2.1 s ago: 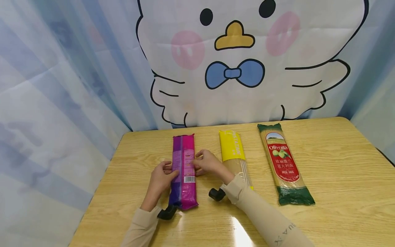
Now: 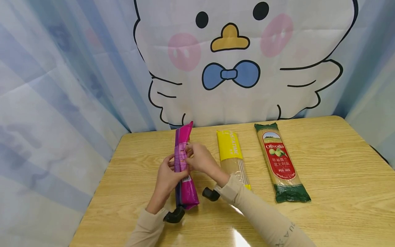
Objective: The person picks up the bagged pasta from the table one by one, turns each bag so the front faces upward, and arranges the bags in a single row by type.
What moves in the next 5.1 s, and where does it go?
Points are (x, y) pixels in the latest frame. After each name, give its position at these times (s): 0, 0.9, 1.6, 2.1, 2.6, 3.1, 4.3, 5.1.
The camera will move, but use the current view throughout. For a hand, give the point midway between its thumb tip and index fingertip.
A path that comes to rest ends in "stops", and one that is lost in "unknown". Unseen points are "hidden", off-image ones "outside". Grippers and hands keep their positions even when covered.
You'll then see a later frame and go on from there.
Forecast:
pink and purple spaghetti bag: (185, 165) (186, 161) (187, 161) (187, 160) (185, 156) (187, 153) (186, 153) (190, 154)
right hand: (186, 155) (197, 143) (193, 140) (192, 138) (191, 133) (195, 132) (196, 130) (198, 130)

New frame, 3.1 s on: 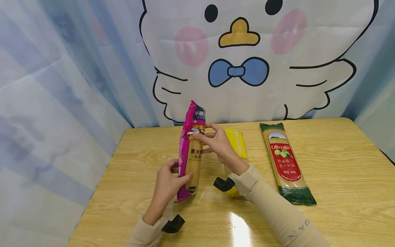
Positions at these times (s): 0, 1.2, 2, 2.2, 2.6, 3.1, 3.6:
pink and purple spaghetti bag: (191, 151) (190, 151) (194, 153) (193, 153) (193, 155) (193, 159) (194, 164)
left hand: (190, 166) (190, 165) (188, 167) (188, 168) (187, 168) (188, 171) (189, 174)
right hand: (199, 130) (201, 128) (203, 128) (204, 129) (204, 130) (202, 134) (202, 140)

